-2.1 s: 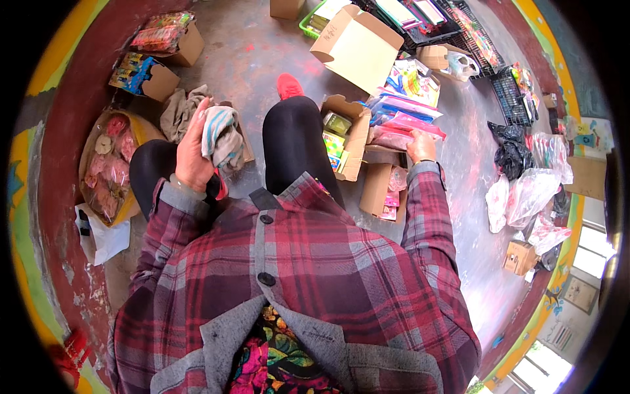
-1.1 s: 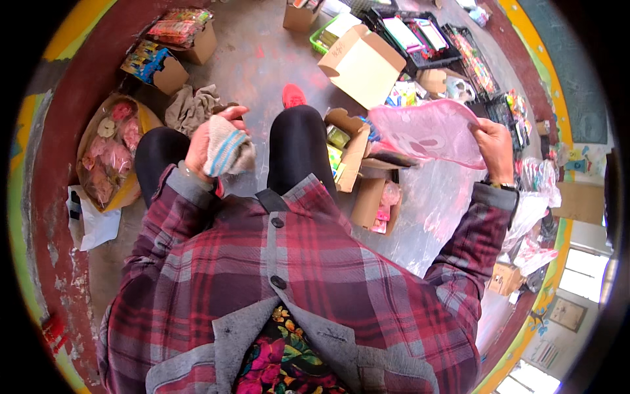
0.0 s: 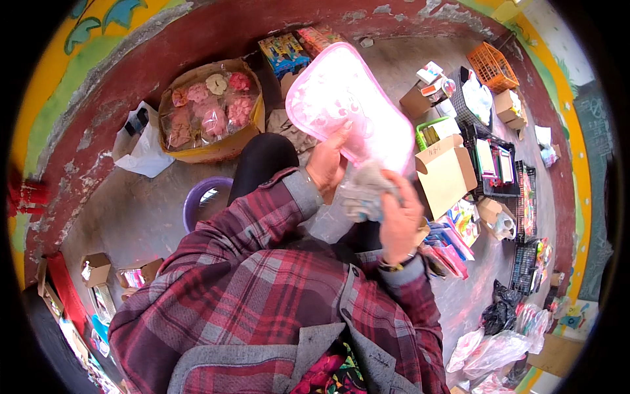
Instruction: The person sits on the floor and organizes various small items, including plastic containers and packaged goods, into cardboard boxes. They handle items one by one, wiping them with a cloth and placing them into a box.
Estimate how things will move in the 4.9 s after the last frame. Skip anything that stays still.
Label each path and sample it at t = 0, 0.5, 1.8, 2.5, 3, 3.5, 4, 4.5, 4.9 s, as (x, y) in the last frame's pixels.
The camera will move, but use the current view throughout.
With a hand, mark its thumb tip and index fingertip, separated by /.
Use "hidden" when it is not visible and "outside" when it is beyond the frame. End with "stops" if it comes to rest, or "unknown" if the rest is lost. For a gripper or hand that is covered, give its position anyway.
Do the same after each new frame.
grey cloth with blue stripes: (366, 193) (349, 95) (366, 127) (370, 199) (418, 170) (419, 155) (334, 185) (361, 208) (377, 222)
pink rounded mat: (349, 110) (351, 110) (311, 108) (319, 111) (333, 116) (336, 146) (327, 132) (310, 138) (373, 163)
left hand: (347, 123)/(362, 119) (357, 157)/(363, 140) (304, 120)/(323, 112) (268, 85)/(294, 74) (303, 76)/(339, 75) (316, 143)/(340, 131) (306, 121)/(329, 119) (297, 100)/(314, 104) (320, 141)/(315, 142)
right hand: (389, 194)/(389, 171) (365, 125)/(355, 95) (368, 154)/(367, 132) (380, 170)/(369, 151) (372, 172)/(358, 143) (433, 145)/(437, 124) (327, 204)/(312, 192) (354, 188)/(369, 160) (390, 187)/(388, 184)

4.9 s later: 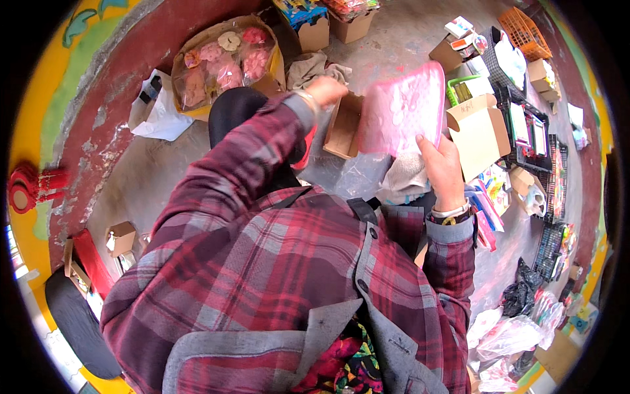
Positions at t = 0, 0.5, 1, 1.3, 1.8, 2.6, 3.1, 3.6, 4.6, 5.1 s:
grey cloth with blue stripes: (406, 177) (385, 168) (365, 161) (363, 152) (423, 148) (439, 252) (442, 249) (465, 260) (529, 199) (540, 209)
pink rounded mat: (402, 111) (376, 112) (357, 123) (359, 120) stops
blue cartoon mat in plastic packaging: (477, 228) (477, 228) (477, 228) (477, 228) (477, 228) (477, 228) (476, 230) (477, 232) (445, 132) (422, 180)
left hand: (345, 89)/(340, 91) (340, 131)/(331, 128) (337, 135)/(335, 134) (337, 138)/(334, 138) (337, 125)/(333, 129) (344, 89)/(345, 83) (360, 102)/(365, 100) (367, 100)/(373, 100) (378, 103)/(396, 101) (380, 150)/(392, 153)
right hand: (420, 138)/(418, 136) (394, 133)/(392, 132) (368, 134)/(379, 134) (372, 138)/(374, 142) (452, 134)/(444, 130) (458, 240)/(464, 231) (460, 237)/(463, 234) (482, 257)/(482, 251) (562, 163)/(554, 150) (583, 228)/(587, 192)

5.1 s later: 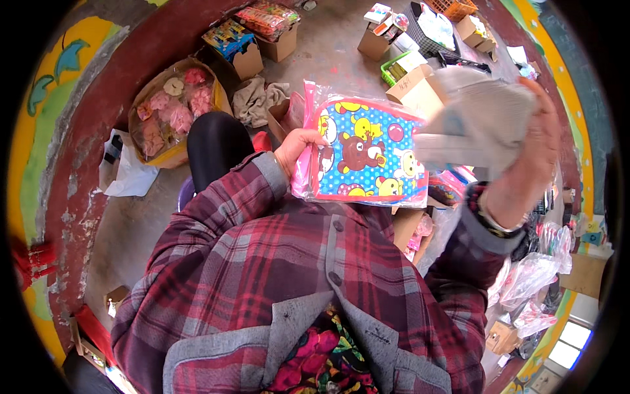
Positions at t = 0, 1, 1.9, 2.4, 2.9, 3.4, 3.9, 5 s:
grey cloth with blue stripes: (477, 123) (340, 117) (450, 187) (447, 163) (514, 150) (494, 156) (317, 54) (366, 99)
blue cartoon mat in plastic packaging: (366, 150) (377, 149) (368, 145) (374, 131) (410, 151) (393, 127) (393, 84) (249, 72)
left hand: (325, 141)/(337, 140) (313, 129)/(332, 131) (315, 128)/(325, 129) (314, 119)/(318, 106) (306, 64)/(358, 81) (335, 104)/(355, 95) (287, 89)/(320, 76) (206, 78)/(212, 64)
right hand: (528, 116)/(518, 86) (327, 146)/(328, 120) (465, 173)/(459, 167) (435, 139)/(423, 127) (509, 167)/(499, 150) (493, 151)/(496, 139) (297, 132)/(288, 100) (397, 86)/(393, 77)

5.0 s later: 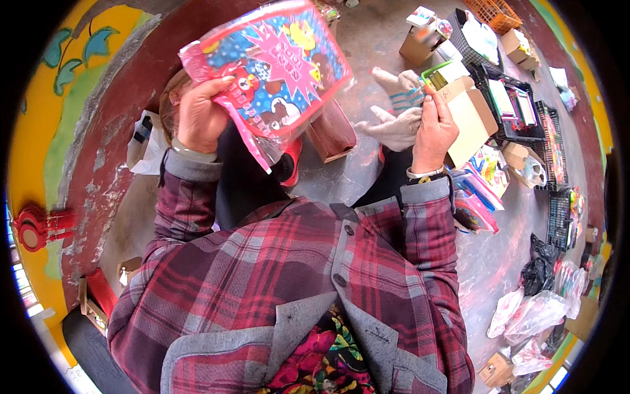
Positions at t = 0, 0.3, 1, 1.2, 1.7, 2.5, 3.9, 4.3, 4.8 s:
grey cloth with blue stripes: (396, 110) (403, 124) (395, 126) (393, 125) (391, 126) (388, 127) (331, 185) (346, 172) (355, 158)
blue cartoon mat in plastic packaging: (271, 74) (287, 106) (316, 117) (314, 116) (313, 117) (311, 111) (314, 113) (300, 116) (271, 102)
left hand: (226, 78)/(234, 62) (271, 93)/(273, 82) (315, 99)/(318, 93) (314, 101)/(317, 95) (307, 98)/(312, 90) (299, 84)/(303, 78) (296, 92)/(303, 88) (275, 93)/(279, 86) (248, 92)/(250, 82)
right hand: (430, 99)/(426, 89) (423, 105)/(421, 95) (416, 103)/(413, 95) (415, 101)/(409, 94) (410, 102)/(406, 94) (405, 102)/(400, 95) (333, 156)/(323, 149) (345, 144)/(336, 137) (342, 133)/(356, 124)

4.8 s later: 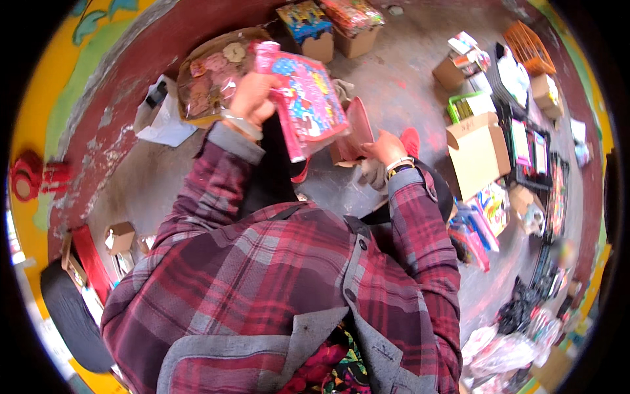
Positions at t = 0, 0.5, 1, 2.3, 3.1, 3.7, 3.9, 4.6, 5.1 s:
grey cloth with blue stripes: (371, 173) (397, 161) (355, 177) (391, 151) (351, 181) (383, 156) (355, 139) (458, 300) (417, 337)
pink rounded mat: (356, 128) (377, 121) (305, 98) (267, 61) (293, 65) (310, 69) (297, 64) (506, 225) (464, 314)
blue cartoon mat in plastic packaging: (303, 98) (330, 105) (355, 103) (315, 57) (346, 66) (362, 76) (357, 63) (539, 269) (450, 349)
small empty cardboard box: (346, 144) (346, 144) (346, 144) (346, 144) (356, 141) (426, 136) (415, 126) stops
left hand: (281, 82)/(286, 72) (311, 76)/(313, 72) (273, 61)/(299, 61) (239, 71)/(249, 69) (272, 69)/(282, 65) (293, 72)/(306, 69) (278, 70)/(294, 68) (485, 189)/(494, 177) (378, 122)/(387, 130)
right hand: (364, 145)/(379, 139) (395, 141)/(397, 137) (356, 149)/(341, 125) (390, 128)/(388, 124) (361, 170)/(363, 171) (397, 143)/(385, 140) (376, 110)/(351, 110) (502, 280)/(493, 267) (444, 345)/(437, 332)

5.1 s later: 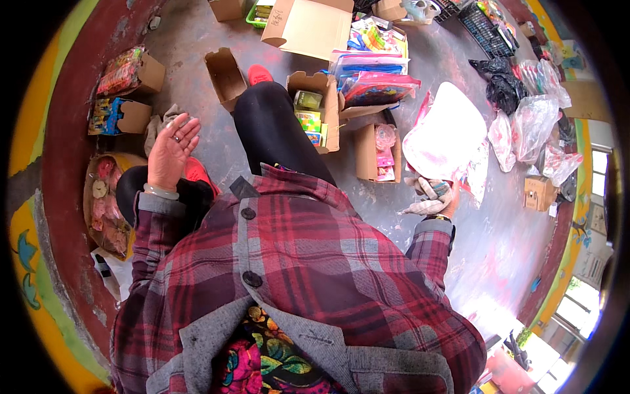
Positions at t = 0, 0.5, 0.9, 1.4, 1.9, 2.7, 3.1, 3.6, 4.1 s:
grey cloth with blue stripes: (428, 196) (452, 139) (434, 57) (356, 31) (451, 99) (365, 188) (369, 185) (427, 190) (388, 68)
pink rounded mat: (445, 133) (467, 57) (407, 4) (336, 14) (329, 30) (329, 30) (329, 30) (329, 30) hidden
blue cartoon mat in plastic packaging: (474, 169) (502, 114) (462, 40) (391, 16) (368, 28) (368, 28) (368, 28) (368, 28) hidden
small empty cardboard box: (226, 78) (226, 78) (226, 78) (226, 78) (226, 78) (226, 78) (226, 78) (227, 80) (227, 142)
cardboard box of pink items: (378, 153) (378, 153) (378, 153) (378, 153) (378, 153) (377, 152) (372, 151) (399, 117) (281, 17)
left hand: (169, 124)/(187, 114) (170, 128)/(187, 120) (173, 132)/(188, 125) (183, 129)/(196, 127) (189, 131)/(202, 129) (206, 129)/(215, 130) (208, 108)/(213, 110) (226, 102)/(216, 103) (227, 175)/(224, 172)
right hand: (459, 176)/(440, 173) (486, 113)/(467, 104) (436, 37)/(427, 34) (362, 8)/(356, 12) (452, 75)/(441, 75) (371, 173)/(362, 168) (358, 187)/(360, 177) (439, 167)/(423, 169) (382, 32)/(377, 32)

